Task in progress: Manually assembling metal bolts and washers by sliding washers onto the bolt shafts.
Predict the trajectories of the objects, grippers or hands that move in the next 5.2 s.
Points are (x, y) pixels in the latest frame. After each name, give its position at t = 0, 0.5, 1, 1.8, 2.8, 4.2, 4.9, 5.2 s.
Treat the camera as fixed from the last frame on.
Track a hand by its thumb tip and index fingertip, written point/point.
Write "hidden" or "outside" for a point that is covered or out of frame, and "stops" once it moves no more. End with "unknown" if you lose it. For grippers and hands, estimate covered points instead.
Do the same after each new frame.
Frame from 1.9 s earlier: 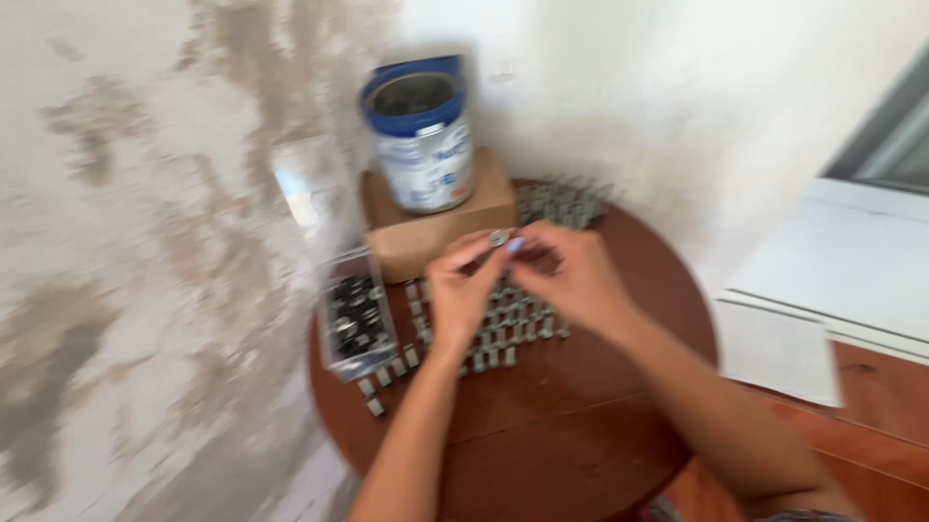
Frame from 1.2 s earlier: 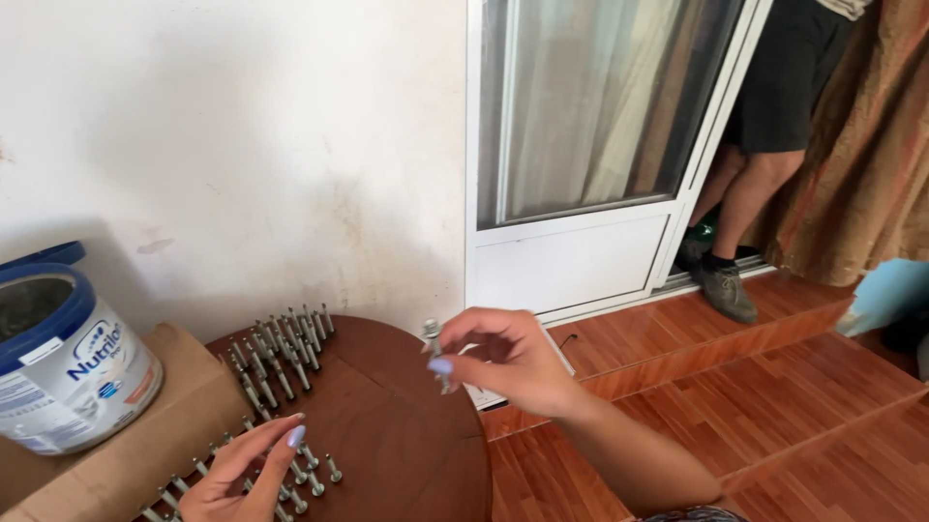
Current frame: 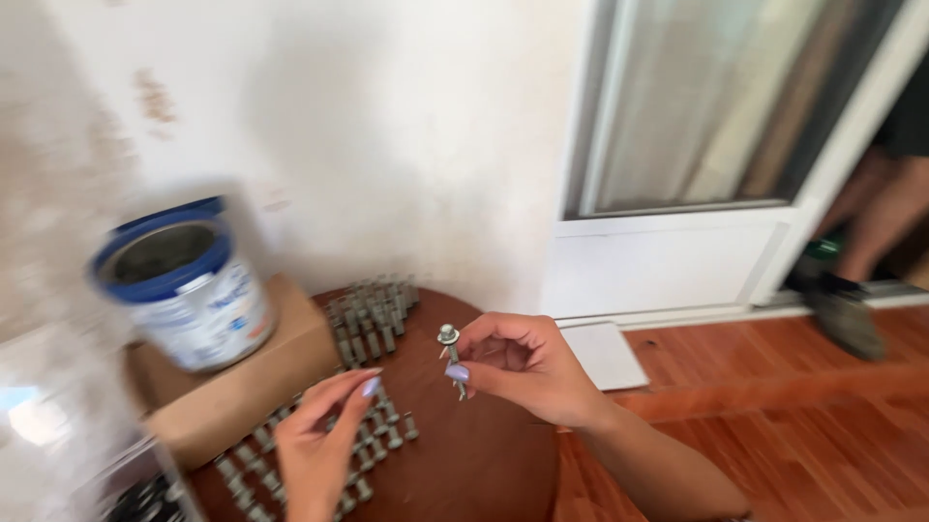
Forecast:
silver hex-head bolt with washer: (454, 362) (319, 367) (329, 377) (332, 377) (358, 394) (335, 380) stops
left hand: (369, 386)/(373, 375) (331, 374)/(312, 358) (340, 373)/(330, 364) (348, 372)/(338, 363) (370, 391)/(366, 371) (345, 377)/(344, 366) (338, 370)/(331, 362) (342, 373)/(336, 367)
right hand: (456, 373)/(457, 362) (326, 384)/(321, 365) (331, 401)/(319, 398) (335, 403)/(335, 397) (347, 380)/(341, 380) (333, 423)/(333, 409) (330, 412)/(321, 399) (332, 410)/(326, 402)

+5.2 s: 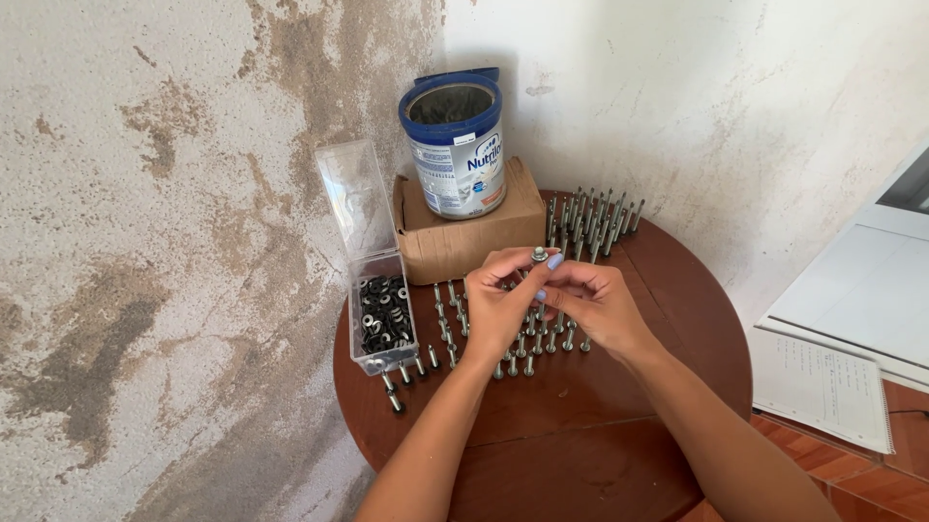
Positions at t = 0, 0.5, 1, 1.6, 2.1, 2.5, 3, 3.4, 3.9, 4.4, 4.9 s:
silver hex-head bolt with washer: (540, 267) (551, 272) (570, 284) (573, 286) (545, 266) (536, 269) (540, 269) (536, 269) (535, 268) (545, 261) (540, 259)
left hand: (556, 262)/(554, 254) (567, 270)/(571, 256) (583, 284)/(581, 260) (586, 284)/(587, 264) (564, 267)/(560, 250) (554, 262)/(551, 251) (557, 263)/(555, 253) (552, 261)/(552, 249) (549, 258)/(548, 248) (552, 266)/(549, 257) (546, 259)/(548, 259)
right hand: (534, 291)/(530, 282) (542, 283)/(549, 275) (571, 273)/(569, 271) (565, 278)/(577, 288) (534, 293)/(537, 289) (538, 287)/(529, 282) (535, 296)/(537, 288) (534, 293)/(537, 283) (534, 291)/(528, 289) (540, 284)/(543, 278) (540, 281)/(529, 280)

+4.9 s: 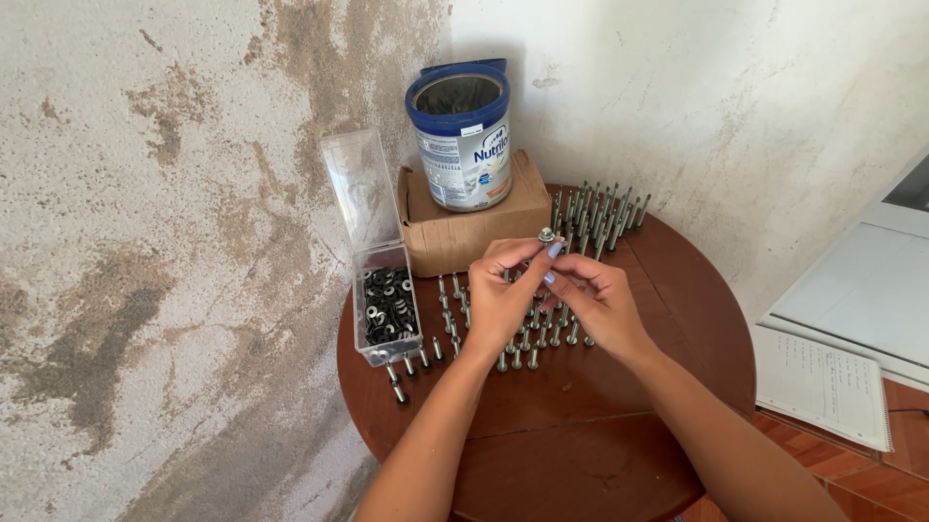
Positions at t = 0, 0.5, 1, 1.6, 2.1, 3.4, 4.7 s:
silver hex-head bolt with washer: (547, 251) (548, 254) (543, 253) (546, 256) (579, 286) (510, 105) hidden
left hand: (554, 251)/(556, 250) (554, 253)/(555, 248) (547, 250)/(550, 243) (555, 254)/(557, 244) (585, 284)/(592, 269) (564, 256)/(560, 244) (561, 259)/(561, 250)
right hand: (546, 273)/(536, 272) (541, 284)/(550, 273) (541, 278)/(536, 267) (540, 283)/(543, 273) (565, 271)/(567, 262) (532, 126)/(535, 108) (602, 215)/(596, 213)

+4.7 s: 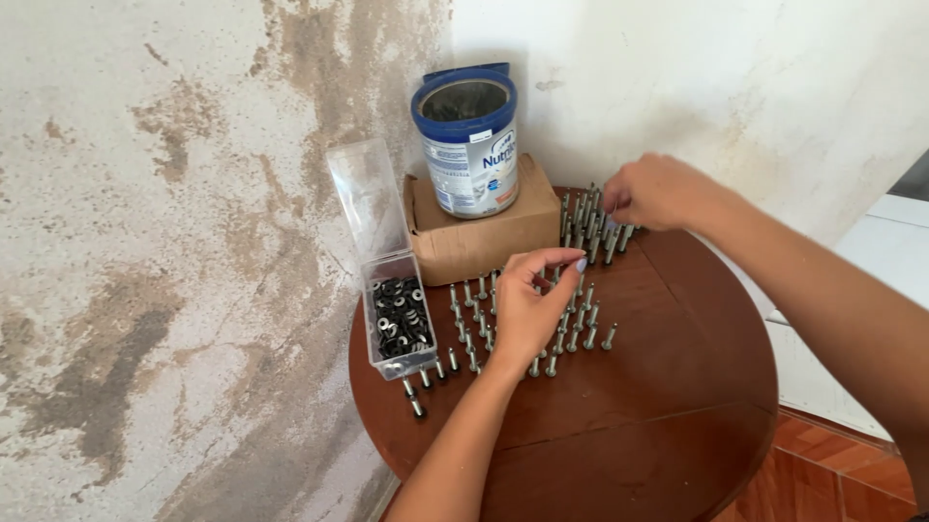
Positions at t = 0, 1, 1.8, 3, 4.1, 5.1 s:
silver hex-head bolt with washer: hidden (627, 250) (536, 240) (550, 259) (555, 255) (580, 277)
left hand: (580, 264)/(579, 254) (579, 268)/(580, 259) (540, 238)/(539, 218) (560, 251)/(555, 244) (573, 256)/(567, 244) (593, 275)/(598, 260)
right hand: (614, 217)/(607, 215) (634, 239)/(623, 236) (550, 261)/(539, 250) (550, 278)/(539, 272) (546, 276)/(552, 269) (570, 260)/(579, 262)

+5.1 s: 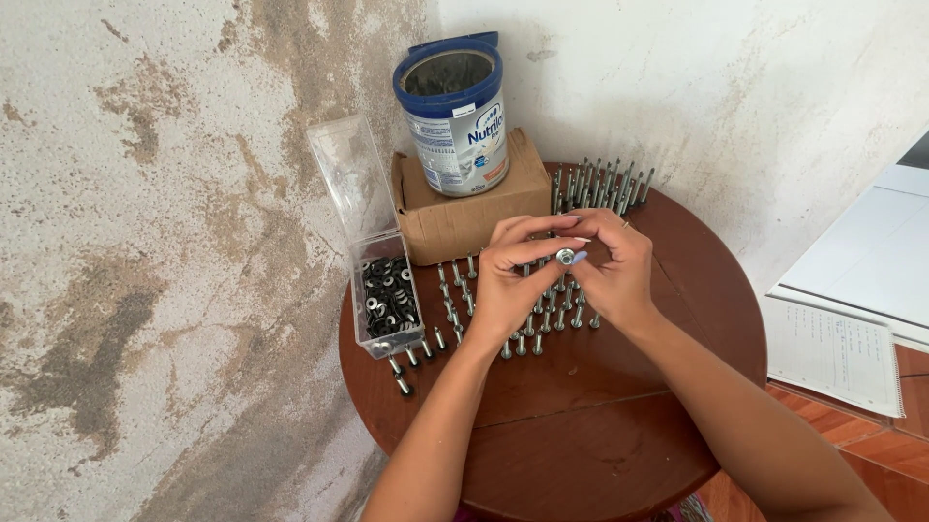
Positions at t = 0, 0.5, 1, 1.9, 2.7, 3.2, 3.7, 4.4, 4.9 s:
silver hex-head bolt with washer: (566, 257) (543, 231) (532, 235) (526, 237) (467, 74) hidden hidden hidden hidden
silver hex-head bolt with washer: hidden hidden hidden hidden hidden hidden hidden (600, 215) (534, 224)
left hand: (578, 255)/(581, 239) (560, 239)/(554, 224) (547, 227)/(542, 220) (536, 222)/(528, 213) (546, 233)/(554, 222) (541, 234)/(551, 223) (551, 237)/(556, 227) (552, 239)/(558, 227) (536, 223)/(535, 207)
right hand: (557, 239)/(566, 241) (537, 259)/(554, 251) (537, 257)/(524, 254) (530, 264)/(532, 252) (473, 69)/(467, 62) (492, 63)/(482, 62) (590, 208)/(586, 199) (607, 200)/(603, 192) (552, 236)/(549, 225)

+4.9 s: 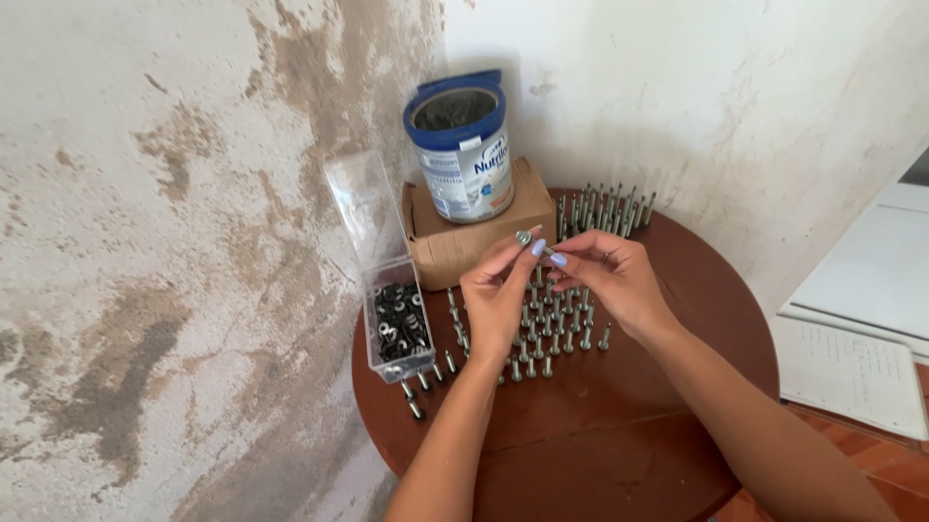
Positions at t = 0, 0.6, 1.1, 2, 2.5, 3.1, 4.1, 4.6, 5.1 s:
silver hex-head bolt with washer: (540, 248) (544, 262) (549, 260) (553, 256) (555, 257) (572, 265) (572, 266) (557, 255) (547, 258)
left hand: (541, 247)/(540, 232) (549, 254)/(542, 241) (554, 259)/(548, 245) (560, 260)/(553, 248) (563, 263)/(557, 247) (579, 270)/(575, 253) (576, 269)/(576, 248) (565, 260)/(559, 252) (555, 257)/(550, 249)
right hand: (557, 259)/(554, 249) (545, 287)/(541, 274) (544, 292)/(552, 281) (543, 277)/(541, 277) (542, 278)/(544, 277) (561, 267)/(556, 266) (559, 270)/(561, 266) (543, 289)/(558, 283) (546, 282)/(541, 281)

